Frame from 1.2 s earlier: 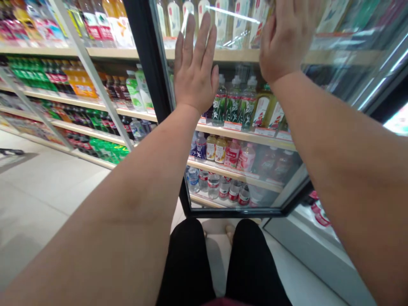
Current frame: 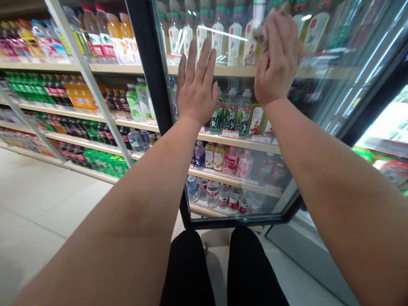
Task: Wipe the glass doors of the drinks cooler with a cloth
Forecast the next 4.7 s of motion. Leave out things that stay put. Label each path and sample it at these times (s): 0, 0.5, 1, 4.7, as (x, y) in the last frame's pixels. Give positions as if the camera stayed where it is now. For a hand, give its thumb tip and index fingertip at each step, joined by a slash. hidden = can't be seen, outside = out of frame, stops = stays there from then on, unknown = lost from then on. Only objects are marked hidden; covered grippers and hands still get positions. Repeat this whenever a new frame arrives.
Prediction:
small beige cloth: (271, 31) (271, 39) (257, 62) (250, 117)
black-framed glass cooler door: (252, 102) (256, 100) (256, 100) (243, 97)
left hand: (223, 94)/(228, 48) (225, 92)/(224, 47) (224, 92)/(224, 49) (222, 110)/(230, 78)
right hand: (264, 52)/(265, 21) (257, 65)/(258, 33) (243, 89)/(235, 63) (253, 128)/(244, 113)

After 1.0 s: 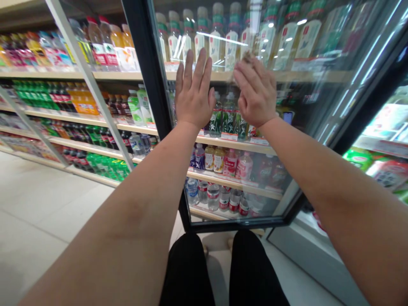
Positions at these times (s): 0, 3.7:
small beige cloth: (251, 68) (246, 120)
black-framed glass cooler door: (252, 104) (238, 102)
left hand: (221, 97)/(219, 56) (219, 114)/(226, 84)
right hand: (239, 94)/(231, 69) (250, 130)/(240, 117)

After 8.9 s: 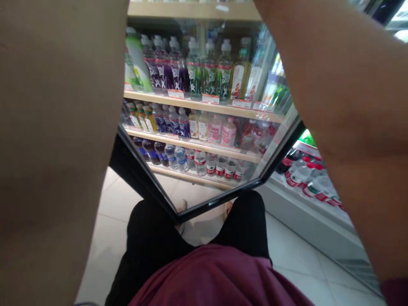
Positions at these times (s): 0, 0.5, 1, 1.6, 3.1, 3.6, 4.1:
small beige cloth: hidden hidden outside (226, 130) (219, 140) (220, 140) (226, 140)
black-framed glass cooler door: hidden hidden (210, 52) (201, 14) (201, 27) (197, 36) (190, 39)

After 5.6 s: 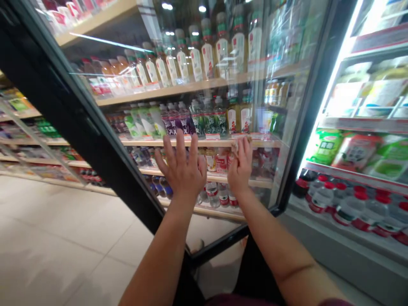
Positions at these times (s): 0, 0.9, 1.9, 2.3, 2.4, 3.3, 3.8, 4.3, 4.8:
small beige cloth: (238, 147) (227, 146) (233, 142) (239, 137) (234, 137) (250, 142) (241, 134) (221, 86) (226, 95)
black-framed glass cooler door: (194, 102) (202, 96) (211, 109) (214, 104) stops
left hand: (200, 158)/(197, 135) (203, 149)/(199, 126) (204, 147)/(201, 124) (204, 147)/(200, 124) (204, 147)/(200, 125) (203, 148)/(201, 125) (204, 148)/(201, 125) (204, 150)/(202, 127) (196, 99)/(179, 64)
right hand: (234, 159)/(237, 142) (228, 160)/(226, 140) (229, 154)/(228, 133) (235, 149)/(237, 127) (234, 149)/(232, 129) (242, 150)/(248, 129) (237, 143)/(244, 120) (226, 109)/(215, 86) (228, 117)/(221, 95)

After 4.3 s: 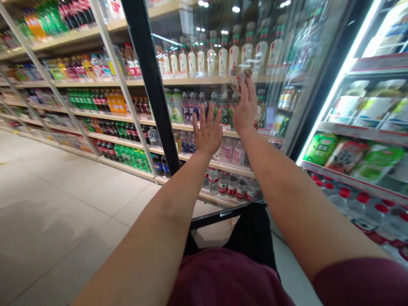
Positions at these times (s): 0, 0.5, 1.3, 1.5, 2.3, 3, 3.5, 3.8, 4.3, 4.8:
small beige cloth: (241, 82) (244, 89) (242, 77) (259, 79) (252, 67) (252, 71) (251, 76) (244, 82) (243, 85) (241, 89)
left hand: (219, 129)/(221, 110) (223, 87)/(216, 60) (219, 91)/(217, 62) (215, 90)/(216, 63) (215, 91)/(214, 64) (214, 95)/(215, 63) (212, 92)/(214, 64) (215, 98)/(215, 64) (212, 88)/(214, 65) (217, 98)/(215, 64)
right hand: (241, 101)/(237, 81) (242, 107)/(240, 89) (236, 97)/(238, 78) (249, 92)/(251, 74) (240, 79)/(236, 60) (241, 71)/(239, 49) (241, 79)/(240, 57) (236, 90)/(232, 71) (232, 96)/(227, 80) (231, 100)/(226, 83)

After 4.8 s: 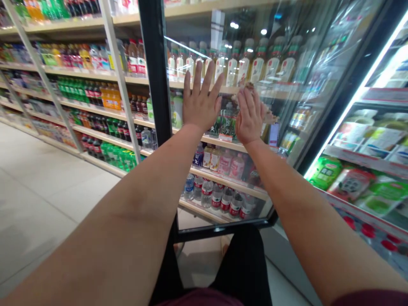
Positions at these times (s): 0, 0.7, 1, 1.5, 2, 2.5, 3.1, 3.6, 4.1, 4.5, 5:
small beige cloth: (254, 101) (262, 106) (252, 113) (259, 98) (250, 112) (255, 112) (239, 126) (254, 114) (240, 121) (246, 120) (265, 116)
left hand: (227, 109)/(230, 71) (226, 119)/(231, 69) (228, 118)/(230, 68) (223, 111)/(228, 74) (220, 100)/(224, 75) (221, 100)/(225, 74) (221, 100)/(225, 74) (220, 101)/(225, 74) (218, 101)/(224, 76) stops
right hand: (242, 112)/(237, 94) (251, 113)/(253, 94) (240, 125)/(233, 109) (247, 110)/(244, 90) (239, 121)/(230, 106) (243, 123)/(236, 107) (232, 134)/(221, 121) (239, 127)/(232, 110) (233, 129)/(223, 116) (236, 127)/(226, 114) (251, 123)/(250, 104)

